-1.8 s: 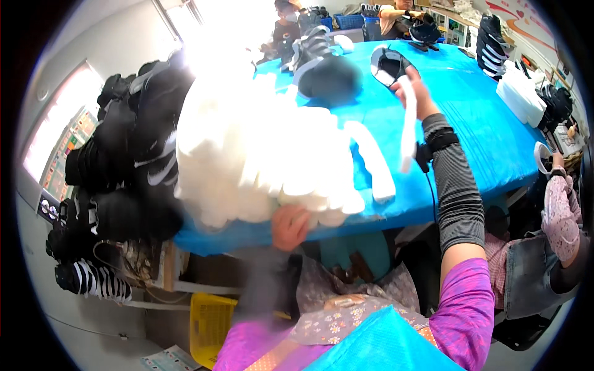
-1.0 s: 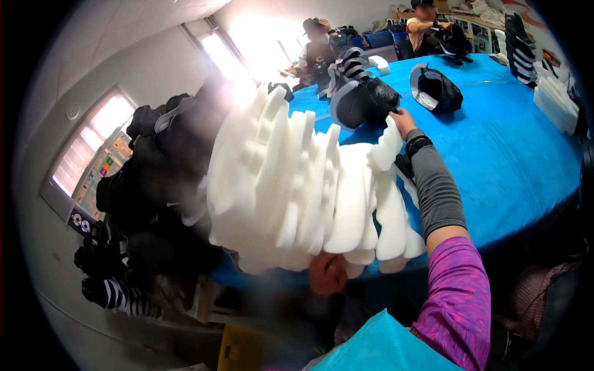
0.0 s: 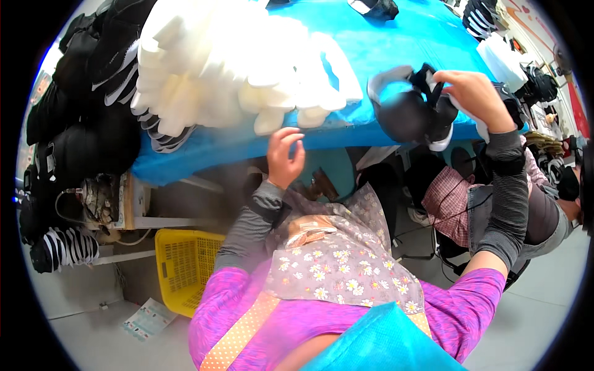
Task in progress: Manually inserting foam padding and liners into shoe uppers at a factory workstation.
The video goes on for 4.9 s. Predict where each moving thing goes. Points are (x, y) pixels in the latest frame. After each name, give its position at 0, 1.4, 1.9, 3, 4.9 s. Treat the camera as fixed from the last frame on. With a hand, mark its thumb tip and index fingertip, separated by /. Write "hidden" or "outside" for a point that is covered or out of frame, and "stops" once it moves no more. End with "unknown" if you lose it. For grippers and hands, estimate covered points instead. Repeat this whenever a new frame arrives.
white foam padding strip: (470, 111) (342, 149) (325, 203) (334, 161) (401, 110)
black shoe upper: (413, 107) (388, 101) (388, 101) (388, 101) (382, 144)
left hand: (298, 142)/(299, 135) (300, 134)/(272, 111) (316, 168)/(332, 136) (296, 154)/(318, 138) (385, 135)/(375, 91)
right hand: (449, 86)/(440, 77) (415, 154)/(403, 134) (347, 181)/(351, 156) (356, 154)/(356, 132) (419, 119)/(426, 99)

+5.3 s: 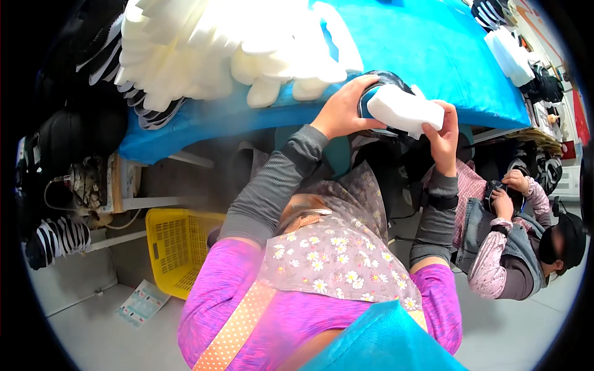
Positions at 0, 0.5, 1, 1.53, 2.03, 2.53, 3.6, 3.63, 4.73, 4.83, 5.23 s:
white foam padding strip: (404, 109) (422, 90) (406, 71) (406, 94) (408, 100) (397, 85) (401, 106) (401, 106) (391, 98) stops
black shoe upper: (385, 104) (385, 115) (377, 100) (378, 99) (376, 99) (373, 113) (372, 108) stops
left hand: (383, 124)/(375, 74) (383, 79)/(390, 66) (379, 71)/(371, 52) (368, 85)/(372, 52) (366, 87)/(370, 53) (366, 91)/(375, 63) (364, 94)/(378, 62) stops
right hand: (422, 123)/(431, 103) (445, 113)/(444, 104) (422, 91)/(423, 84) (411, 111)/(430, 104) (436, 123)/(436, 109) (428, 103)/(416, 87) (407, 125)/(425, 118) (408, 125)/(427, 118) (396, 118)/(414, 110) stops

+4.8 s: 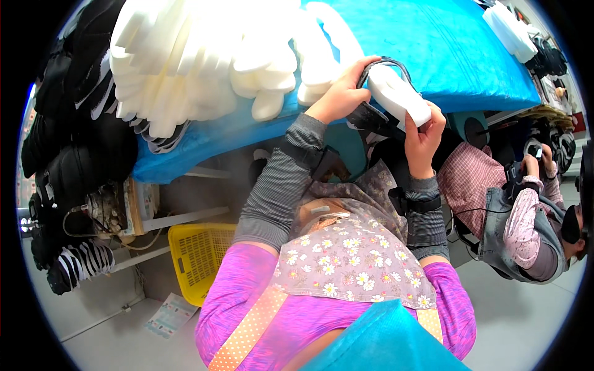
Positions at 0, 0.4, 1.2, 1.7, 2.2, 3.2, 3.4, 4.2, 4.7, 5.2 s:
white foam padding strip: (398, 95) (398, 95) (390, 83) (389, 83) (391, 83) (388, 83) (392, 90) (397, 100) (397, 106) (389, 74)
black shoe upper: (376, 108) (374, 107) (385, 105) (383, 100) (385, 100) (385, 100) (385, 103) (388, 106) (378, 111) (377, 101)
left hand: (365, 96)/(379, 58) (365, 96)/(379, 59) (386, 92)/(376, 52) (385, 66)/(384, 55) (385, 60)/(393, 53) (389, 62)/(397, 58) (391, 75)/(404, 71) (403, 93)/(413, 91) (409, 102)/(409, 92) (367, 47)/(379, 49)
right hand: (405, 115)/(423, 105) (404, 115)/(423, 106) (396, 109)/(410, 98) (397, 104)/(410, 92) (398, 103)/(410, 90) (398, 105)/(402, 90) (397, 103)/(407, 96) (397, 106)/(405, 108) (395, 119)/(409, 121) (399, 93)/(404, 86)

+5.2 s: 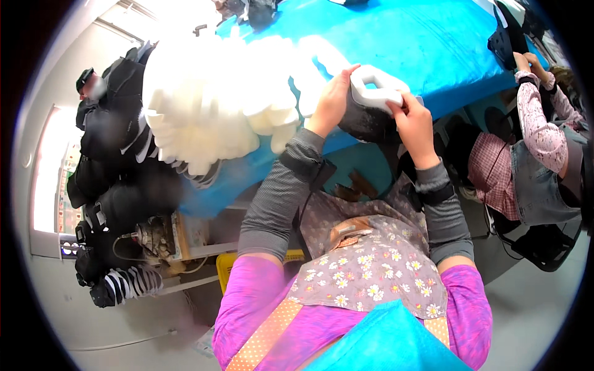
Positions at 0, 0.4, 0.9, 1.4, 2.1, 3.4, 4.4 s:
left hand: (345, 70)/(361, 68) (369, 97)/(359, 69) (364, 84)/(341, 62) (358, 84)/(339, 56) (367, 91)/(342, 58) (351, 91)/(362, 79) (354, 106)/(356, 94)
right hand: (389, 102)/(393, 94) (398, 87)/(396, 84) (385, 99)/(384, 90) (383, 100)/(383, 92) (386, 101)/(384, 96) (380, 106)/(379, 100) (385, 116)/(378, 108)

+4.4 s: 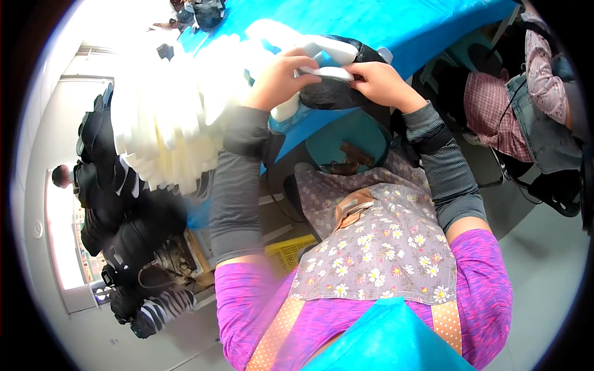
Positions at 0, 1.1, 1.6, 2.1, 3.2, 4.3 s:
white foam padding strip: (328, 59) (323, 54) (328, 48) (334, 50) (363, 74) (214, 196)
black shoe upper: (339, 82) (338, 71) (340, 76) (333, 81) (350, 65) (258, 106)
white foam padding strip: (275, 32) (275, 32) (275, 32) (275, 32) (275, 32) (361, 40)
left hand: (316, 80)/(315, 66) (317, 82)/(298, 65) (323, 98)/(286, 70) (330, 102)/(290, 75) (314, 77)/(311, 72) (259, 164)/(254, 149)
right hand: (353, 81)/(344, 74) (329, 87)/(335, 80) (310, 81)/(331, 79) (303, 74)/(334, 72) (399, 84)/(393, 76) (339, 67)/(351, 46)

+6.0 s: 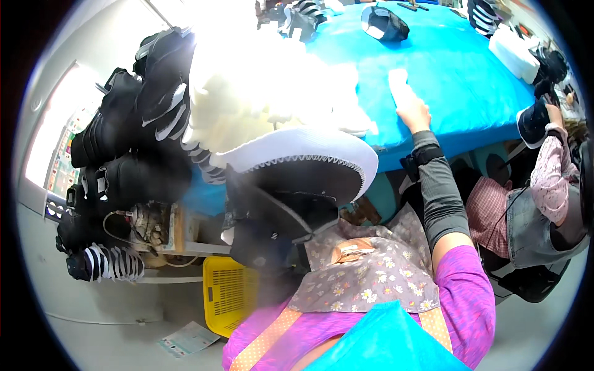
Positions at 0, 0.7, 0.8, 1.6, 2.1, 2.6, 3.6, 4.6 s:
white foam padding strip: (227, 236) (280, 209) (294, 206) (244, 183) (316, 228) (363, 273) (408, 191) (396, 214)
black shoe upper: (292, 190) (349, 175) (359, 184) (321, 186) (328, 204) (356, 229) (395, 186) (393, 199)
white foam padding strip: (401, 91) (347, 87) stops
left hand: (260, 215)/(246, 203) (292, 206)/(277, 188) (300, 201)/(286, 180) (270, 225)/(265, 219) (207, 239)/(215, 226) (299, 208)/(300, 190) (320, 205)/(326, 203) (305, 174)/(317, 182)
right hand: (403, 104)/(408, 96) (423, 169)/(402, 143) (424, 184)/(407, 150) (383, 231)/(389, 206) (458, 196)/(471, 170) (478, 176)/(483, 151) (513, 183)/(511, 157) (511, 209)/(527, 163)

